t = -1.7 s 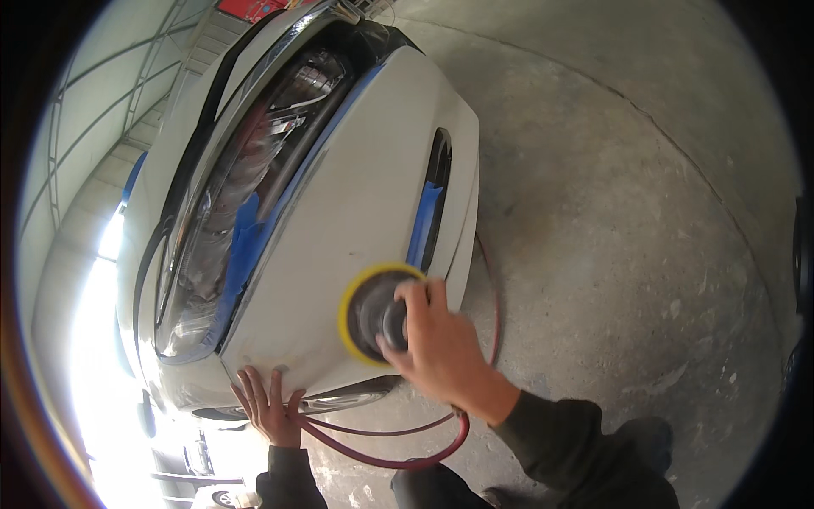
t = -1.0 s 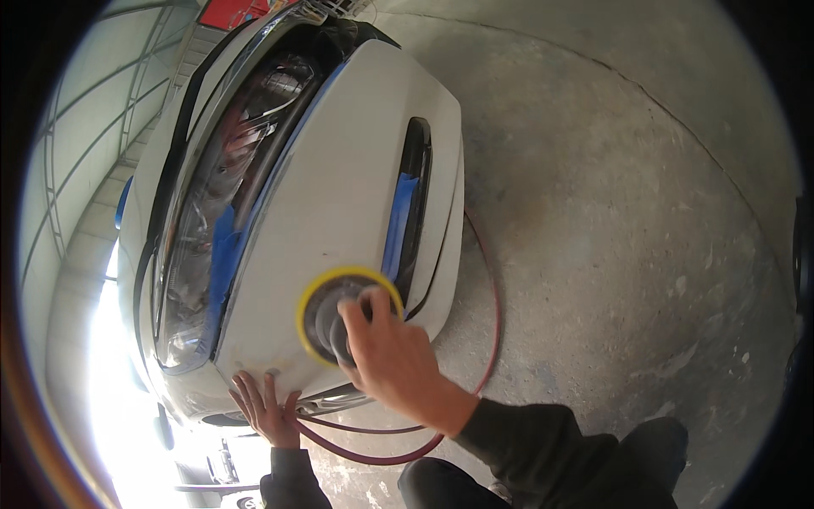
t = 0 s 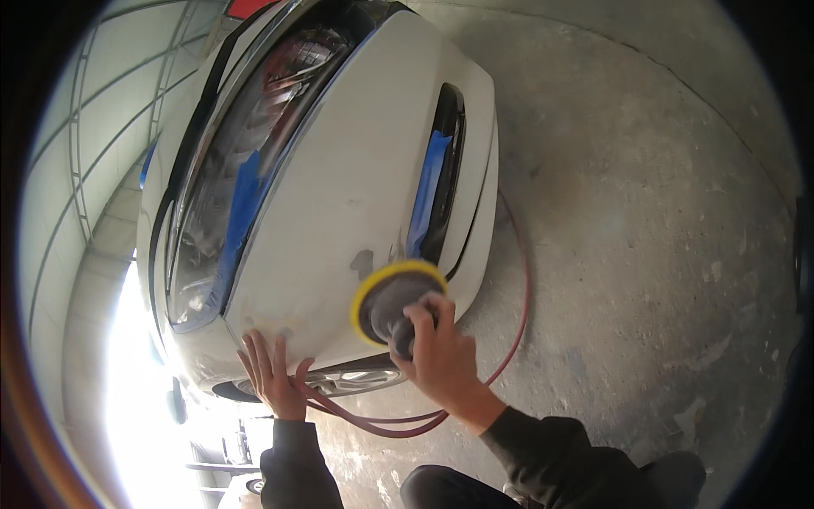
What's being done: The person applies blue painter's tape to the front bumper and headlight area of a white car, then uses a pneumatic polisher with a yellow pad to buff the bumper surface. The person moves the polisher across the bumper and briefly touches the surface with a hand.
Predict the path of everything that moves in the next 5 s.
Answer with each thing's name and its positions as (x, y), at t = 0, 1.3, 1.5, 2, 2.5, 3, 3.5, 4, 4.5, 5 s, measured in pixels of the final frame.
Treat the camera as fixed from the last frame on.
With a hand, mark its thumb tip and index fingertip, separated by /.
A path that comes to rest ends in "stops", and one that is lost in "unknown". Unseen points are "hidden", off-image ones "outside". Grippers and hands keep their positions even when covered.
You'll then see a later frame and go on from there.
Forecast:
pneumatic polisher with yellow pad: (399, 309) (406, 226) (368, 262) (372, 190) (353, 190) (381, 200) (378, 172) (394, 257) (398, 292) (422, 259)
red air hose: (401, 433) (423, 424) (417, 434) (418, 408) (414, 407) (420, 407) (418, 395) (418, 428) (419, 439) (421, 428)
right hand: (396, 346)/(408, 304) (408, 245)/(430, 199) (376, 284)/(387, 235) (375, 203)/(391, 156) (363, 208)/(378, 157) (386, 212)/(405, 165) (378, 196)/(397, 148) (399, 290)/(410, 244) (406, 322)/(416, 278) (423, 291)/(439, 248)

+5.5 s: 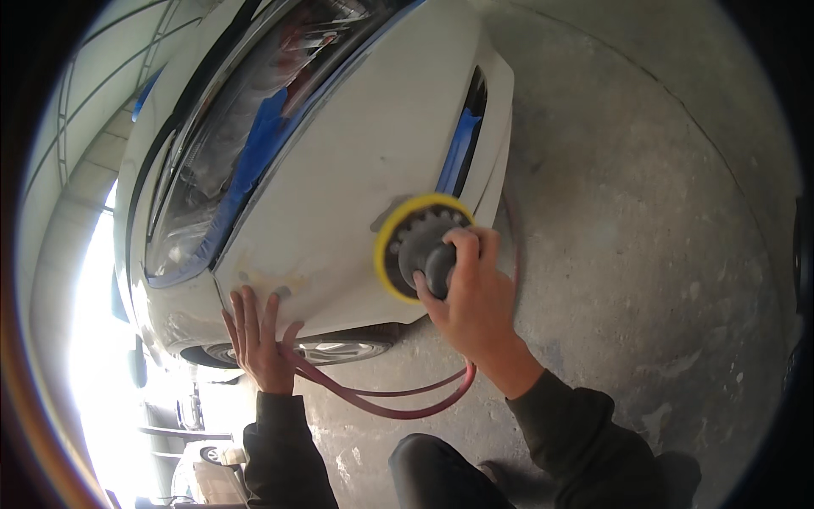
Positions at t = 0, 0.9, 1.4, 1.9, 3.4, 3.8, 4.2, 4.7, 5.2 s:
pneumatic polisher with yellow pad: (425, 252) (390, 291) (371, 307) (333, 263) (362, 272) (384, 272) (333, 289) (347, 282) (330, 293)
red air hose: (407, 415) (380, 404) (354, 418) (351, 419) (356, 427) (364, 431) (347, 430) (349, 426) (348, 436)
left hand: (298, 323)/(273, 296) (286, 327)/(272, 302) (269, 345)/(262, 329) (259, 346)/(258, 334) (267, 356)/(269, 345) stops
right hand: (420, 286)/(447, 245) (386, 332)/(397, 292) (364, 345)/(379, 305) (347, 301)/(357, 260) (363, 300)/(386, 265) (386, 289)/(411, 258) (343, 325)/(341, 290) (352, 312)/(361, 280) (340, 325)/(339, 291)

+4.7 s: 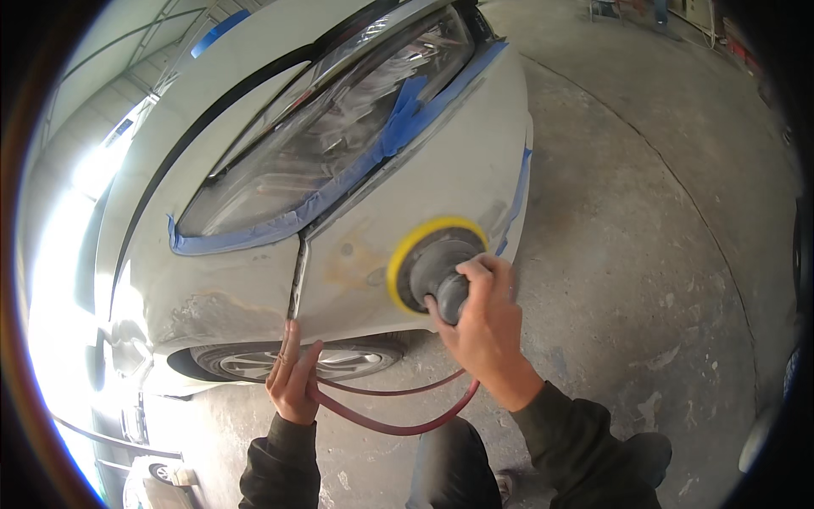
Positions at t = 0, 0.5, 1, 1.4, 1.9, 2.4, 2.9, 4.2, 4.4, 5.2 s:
pneumatic polisher with yellow pad: (439, 270) (426, 279) (409, 253) (420, 271) (437, 259) (405, 254) (436, 271) (439, 227) (441, 269) (443, 266)
red air hose: (407, 430) (408, 441) (414, 433) (422, 434) (426, 436) (415, 437) (425, 439) (417, 437) (417, 441) (409, 439)
right hand: (433, 303)/(463, 266) (425, 315)/(448, 274) (414, 295)/(430, 248) (420, 307)/(439, 262) (437, 286)/(461, 240) (414, 298)/(431, 248) (435, 299)/(458, 257) (438, 260)/(470, 215) (440, 300)/(468, 256) (438, 297)/(468, 258)

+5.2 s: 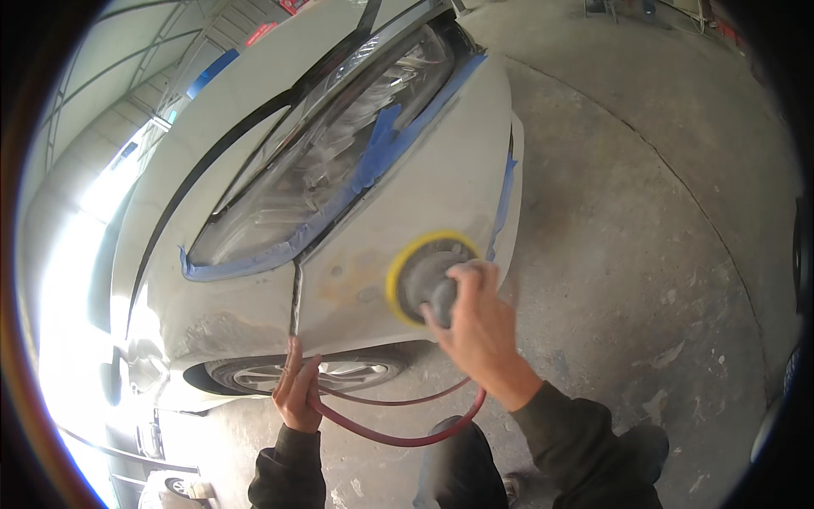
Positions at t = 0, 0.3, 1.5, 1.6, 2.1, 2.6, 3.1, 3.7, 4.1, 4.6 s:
pneumatic polisher with yellow pad: (432, 280) (449, 282) (407, 303) (448, 299) (448, 316) (398, 327) (393, 327) (430, 317) (449, 316) (452, 301)
red air hose: (410, 442) (416, 441) (400, 431) (402, 429) (415, 443) (388, 449) (377, 445) (396, 447) (415, 454) (419, 452)
left hand: (309, 371)/(316, 359) (313, 368)/(319, 355) (317, 364)/(320, 351) (319, 362)/(320, 349) (355, 425)/(352, 425) (337, 431)/(333, 433) (327, 429)/(323, 429) (339, 421)/(333, 422) (352, 426)/(348, 427) (359, 431)/(356, 432)
right hand: (430, 309)/(454, 272) (441, 302)/(470, 266) (404, 334)/(422, 305) (442, 318)/(471, 295) (436, 331)/(466, 316) (383, 346)/(415, 333) (378, 348)/(410, 333) (414, 330)/(448, 318) (441, 324)/(469, 315) (440, 313)/(475, 301)

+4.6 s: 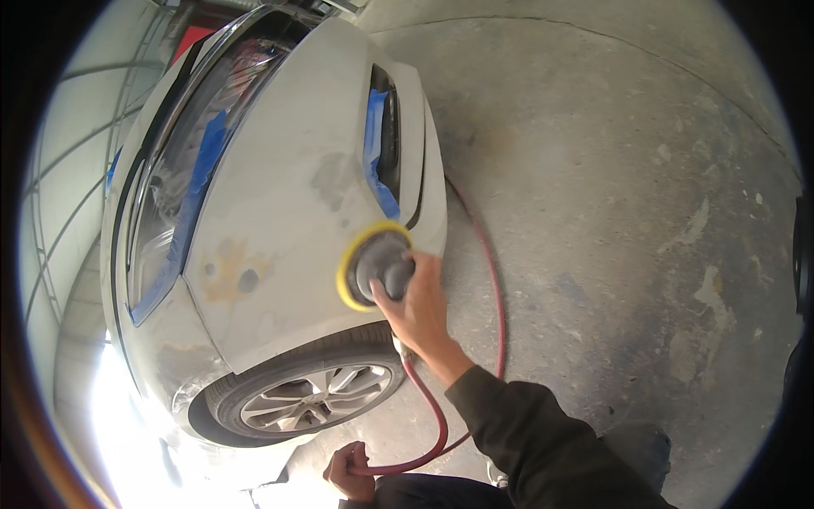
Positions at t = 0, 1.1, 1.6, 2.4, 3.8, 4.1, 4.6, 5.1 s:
pneumatic polisher with yellow pad: (379, 267) (377, 258) (379, 252) (373, 238) (360, 239) (359, 227) (377, 233) (363, 257)
red air hose: (435, 450) (431, 454) (441, 449) (444, 445) (440, 438) (442, 432) (453, 430) (453, 441)
left hand: (358, 444)/(356, 446) (345, 448)/(344, 451) (356, 440)/(355, 444) (359, 441)/(356, 443) (362, 436)/(358, 438) (361, 436)/(359, 437) (370, 431)/(366, 433) (368, 435)/(364, 435)
right hand: (373, 285)/(407, 257) (372, 274)/(407, 244) (375, 264)/(410, 233) (368, 253)/(403, 220) (353, 257)/(382, 225) (354, 248)/(385, 214) (372, 252)/(405, 219) (358, 276)/(390, 242)

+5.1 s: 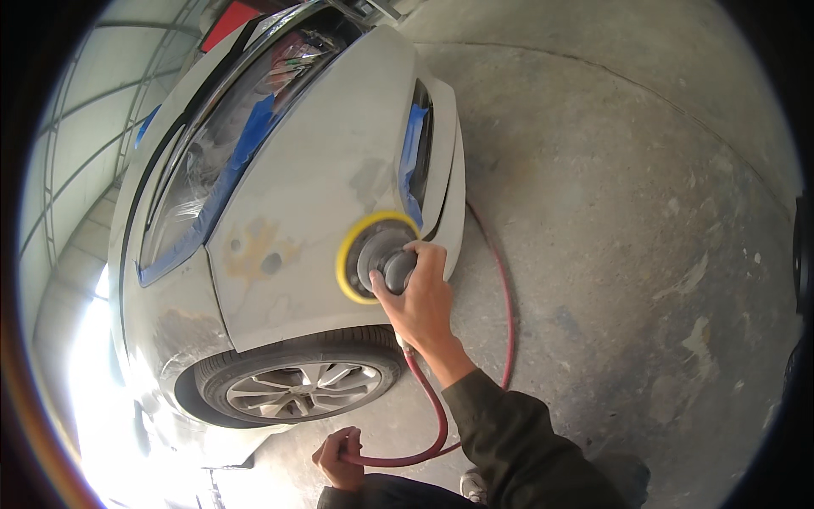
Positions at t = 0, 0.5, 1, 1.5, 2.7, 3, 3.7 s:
pneumatic polisher with yellow pad: (382, 260) (398, 260) (397, 267) (408, 253) (390, 270) (412, 272) (400, 231)
right hand: (374, 277)/(409, 250) (390, 275)/(427, 251) (389, 283)/(422, 260) (400, 268)/(437, 249) (383, 286)/(419, 263) (404, 283)/(439, 266) (392, 245)/(427, 221)

